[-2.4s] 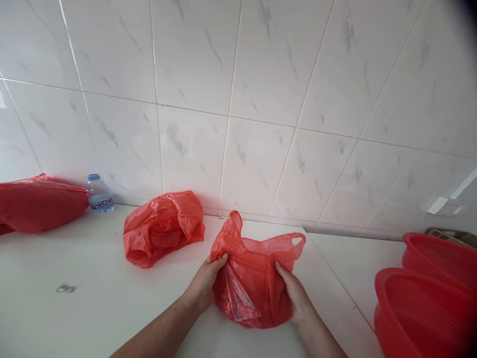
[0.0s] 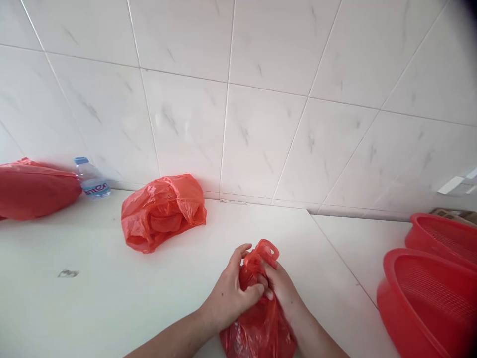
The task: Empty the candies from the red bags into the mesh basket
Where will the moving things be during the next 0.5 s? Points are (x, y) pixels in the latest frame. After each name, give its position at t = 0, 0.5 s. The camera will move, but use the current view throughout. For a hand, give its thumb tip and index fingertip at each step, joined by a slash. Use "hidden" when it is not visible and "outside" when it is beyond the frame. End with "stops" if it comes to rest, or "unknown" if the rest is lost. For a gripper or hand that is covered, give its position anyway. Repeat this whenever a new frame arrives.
left hand: (263, 284)/(255, 248) (242, 254)/(250, 255)
right hand: (257, 253)/(266, 283) (271, 255)/(254, 265)

